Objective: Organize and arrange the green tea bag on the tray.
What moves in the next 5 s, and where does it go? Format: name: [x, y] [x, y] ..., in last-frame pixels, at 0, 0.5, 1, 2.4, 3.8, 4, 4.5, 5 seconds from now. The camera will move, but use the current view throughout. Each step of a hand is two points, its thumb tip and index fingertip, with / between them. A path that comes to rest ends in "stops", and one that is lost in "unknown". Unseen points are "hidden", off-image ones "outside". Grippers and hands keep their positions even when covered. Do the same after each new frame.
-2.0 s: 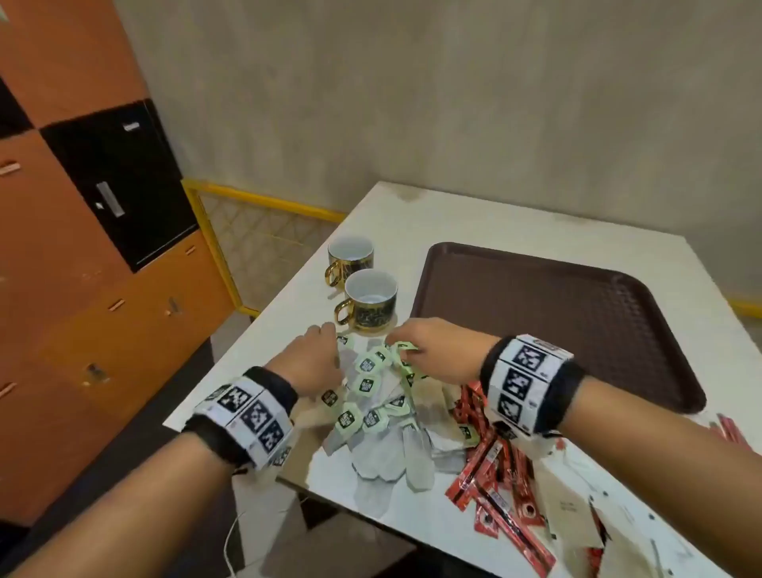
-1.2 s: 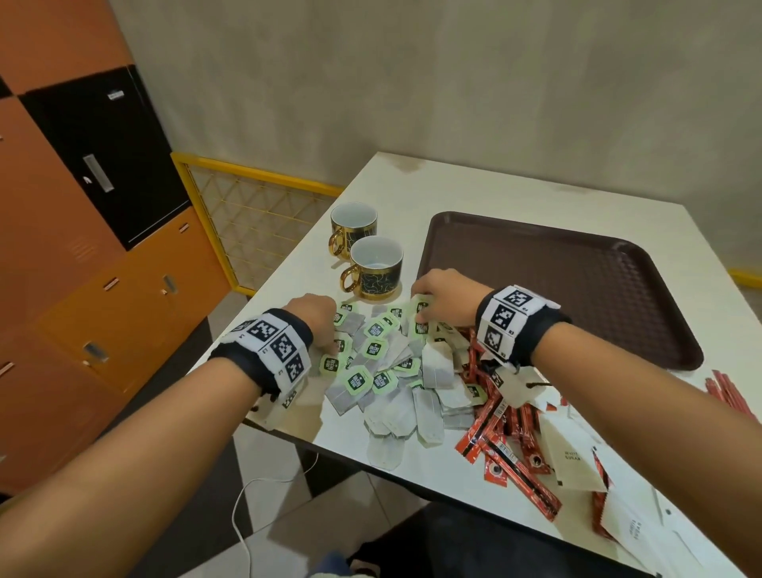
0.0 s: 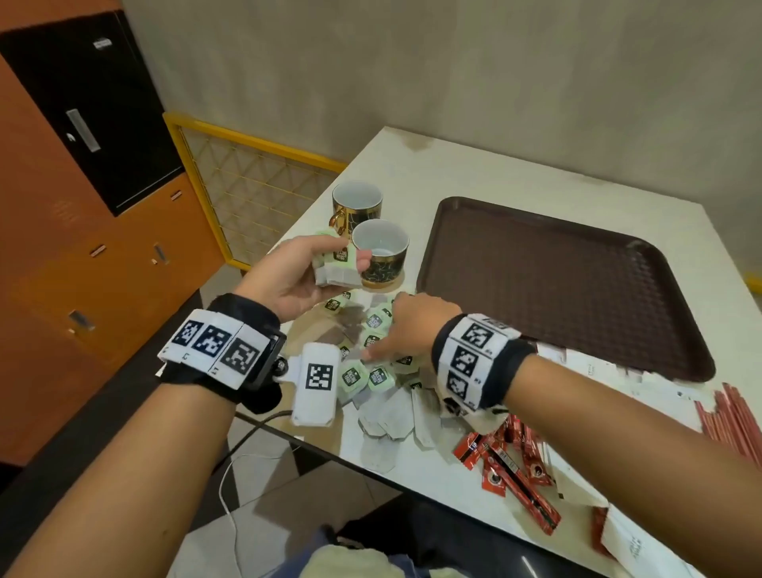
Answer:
bunch of green tea bags: [337, 265] [317, 275] [376, 321] [273, 278] [285, 269] [296, 273] [330, 271] [498, 284]
green-tagged tea bag: hidden hidden hidden hidden hidden hidden [409, 295] [531, 255]
left hand: [347, 245]/[357, 247] [320, 246]/[334, 252] [394, 274]/[412, 288] [279, 254]/[305, 250] [303, 253]/[316, 243] [312, 257]/[324, 245] [338, 249]/[357, 245] [502, 231]/[532, 255]
right hand: [363, 355]/[399, 330] [413, 304]/[411, 298] [379, 304]/[377, 270] [325, 387]/[334, 334] [384, 325]/[381, 299] [386, 335]/[387, 294] [410, 309]/[417, 292] [524, 268]/[523, 257]

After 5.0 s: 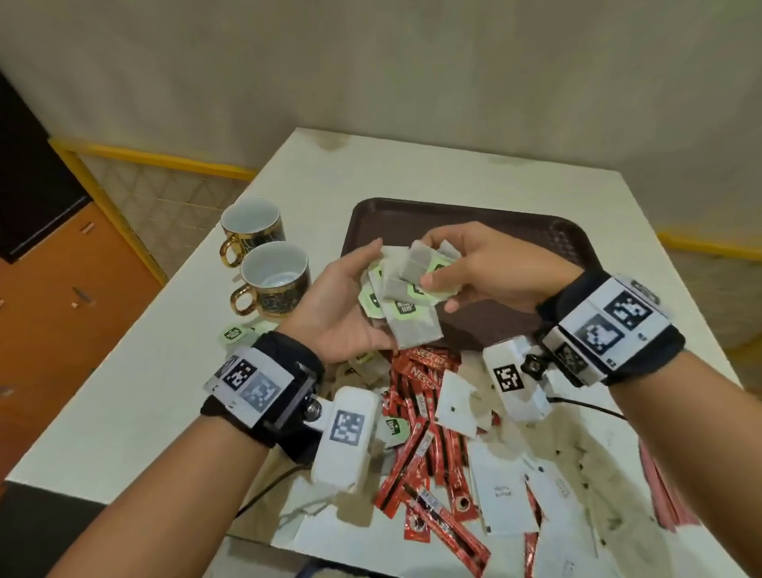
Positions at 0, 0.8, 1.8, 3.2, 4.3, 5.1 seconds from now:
bunch of green tea bags: [396, 305] [386, 275] [383, 244] [384, 244] [378, 252] [377, 251]
green-tagged tea bag: [424, 269] [434, 220] [477, 216] [390, 199] [382, 203] [382, 201]
left hand: [389, 247]/[431, 266] [399, 270]/[410, 255] [398, 234]/[392, 226] [404, 225]/[410, 225] [395, 233]/[403, 234] [393, 228]/[401, 239]
right hand: [419, 284]/[415, 273] [437, 217]/[418, 210] [479, 223]/[468, 203] [393, 198]/[400, 189] [404, 194]/[415, 183] [383, 202]/[381, 176]

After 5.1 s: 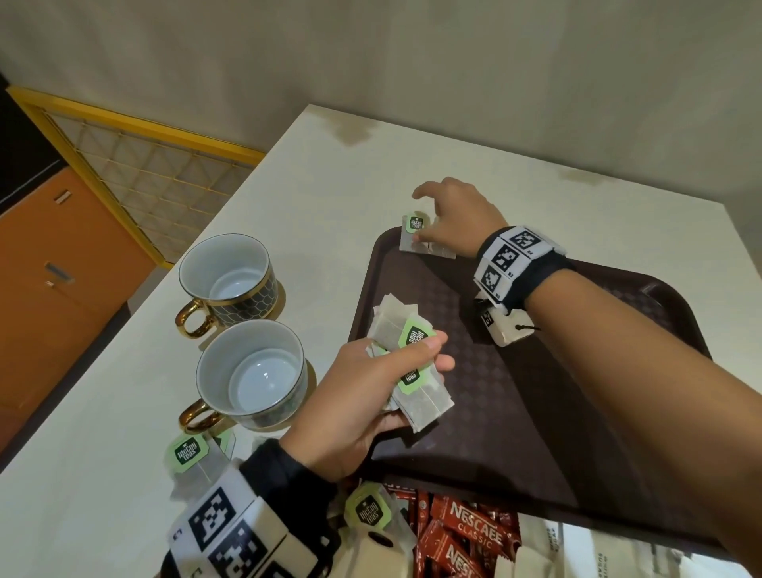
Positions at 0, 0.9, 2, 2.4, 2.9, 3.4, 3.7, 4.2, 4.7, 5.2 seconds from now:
bunch of green tea bags: [410, 361] [407, 351] [428, 384] [415, 352] [396, 359] [392, 357] [395, 367] stops
green-tagged tea bag: [441, 248] [442, 242] [458, 277] [458, 277] hidden hidden hidden hidden hidden hidden
green-tagged tea bag: hidden hidden [485, 392] [485, 352] [443, 256] [417, 238] [412, 237] stops
green-tagged tea bag: hidden hidden hidden hidden hidden hidden [451, 253] [441, 242] [439, 240] [436, 255]
left hand: [441, 341]/[445, 333] [426, 345]/[443, 332] [458, 343]/[473, 367] [459, 349]/[458, 336] [435, 344]/[444, 333] [430, 344]/[441, 335] [431, 351]/[442, 342] [427, 352]/[440, 344] [426, 351]/[437, 344] [421, 349]/[432, 341]
right hand: [415, 235]/[415, 197] [438, 222]/[439, 211] [490, 389]/[475, 370] [486, 349]/[491, 330] [446, 261]/[460, 246] [428, 237]/[437, 227] [452, 251]/[464, 241] [443, 245]/[454, 227] [437, 240]/[445, 213] [400, 244]/[396, 204]

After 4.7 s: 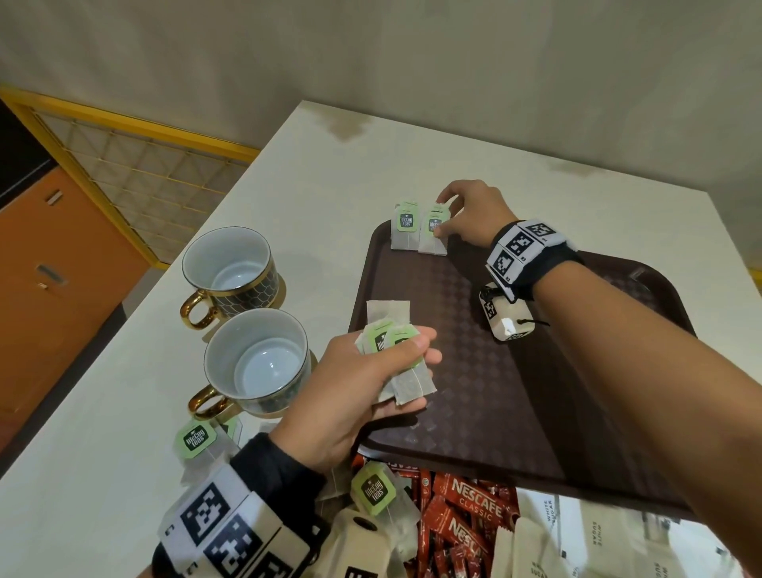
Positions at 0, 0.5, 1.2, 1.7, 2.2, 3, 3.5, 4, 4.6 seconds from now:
green-tagged tea bag: [435, 231] [432, 246] [437, 229] [431, 232] [434, 231] [439, 230] [436, 248] stops
right hand: [433, 232]/[439, 205] [397, 236]/[392, 197] [434, 252]/[431, 202] [414, 239]/[408, 184] [397, 245]/[391, 209] [426, 251]/[442, 195] [407, 250]/[411, 207] [400, 246]/[412, 201] [398, 230]/[405, 192]

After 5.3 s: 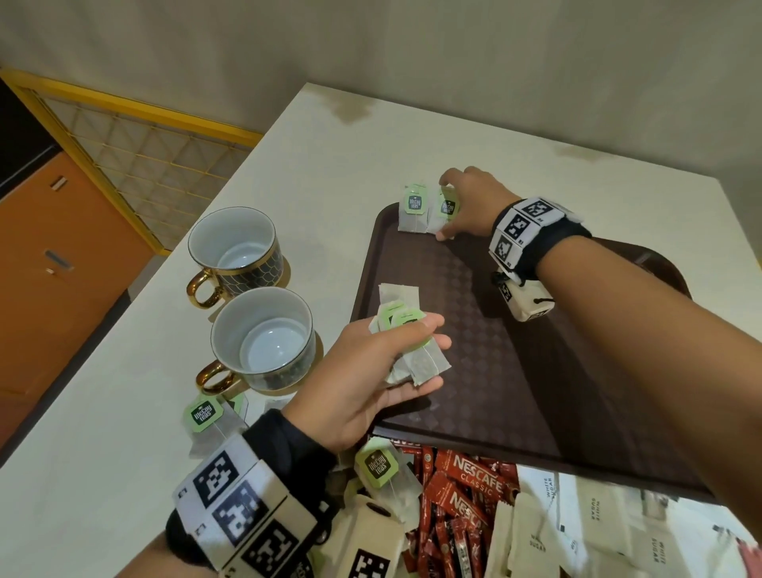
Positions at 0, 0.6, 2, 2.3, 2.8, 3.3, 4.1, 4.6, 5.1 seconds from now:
bunch of green tea bags: [407, 334] [431, 305] [386, 303] [393, 305] [396, 306] [395, 309] stops
green-tagged tea bag: [446, 212] [460, 229] hidden hidden hidden hidden hidden hidden hidden
green-tagged tea bag: hidden [471, 293] [430, 214] [421, 217] [413, 216] stops
left hand: [434, 318]/[443, 315] [465, 293]/[474, 288] [415, 285]/[418, 282] [424, 286]/[423, 283] [424, 289]/[428, 287] [423, 292]/[424, 290] [416, 297]/[425, 295] stops
right hand: [438, 238]/[445, 184] [468, 313]/[462, 284] [427, 214]/[435, 203] [425, 216]/[433, 210] [450, 233]/[461, 220] [444, 225]/[464, 212] [412, 243]/[406, 192] [405, 242]/[413, 196] [429, 231]/[453, 196]

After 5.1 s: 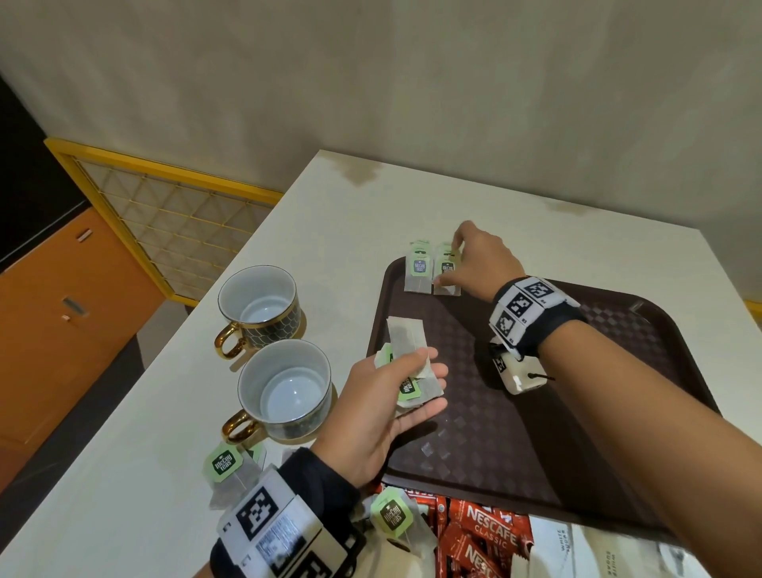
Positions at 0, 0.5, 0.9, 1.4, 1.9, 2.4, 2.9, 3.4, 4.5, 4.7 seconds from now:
bunch of green tea bags: [410, 365] [415, 372] [421, 369] [415, 384] [432, 390] [439, 375] [438, 370] [431, 366] [430, 371] [431, 376]
green-tagged tea bag: hidden hidden [443, 338] [472, 403] [491, 423] [495, 417] [485, 401] [503, 393] [512, 408] [484, 426]
left hand: [426, 349]/[437, 346] [427, 349]/[443, 350] [440, 346]/[451, 342] [444, 382]/[464, 366] [472, 425]/[472, 386] [478, 382]/[466, 373] [478, 396]/[465, 361] [454, 373]/[446, 358] [455, 380]/[446, 362] [465, 387]/[454, 365]
right hand: [435, 284]/[456, 251] [440, 297]/[461, 261] [441, 284]/[444, 286] [506, 396]/[476, 384] [492, 442]/[507, 420] [509, 416]/[513, 419] [485, 412]/[492, 393] [501, 402]/[503, 359] [527, 388]/[524, 380] [493, 404]/[496, 399]

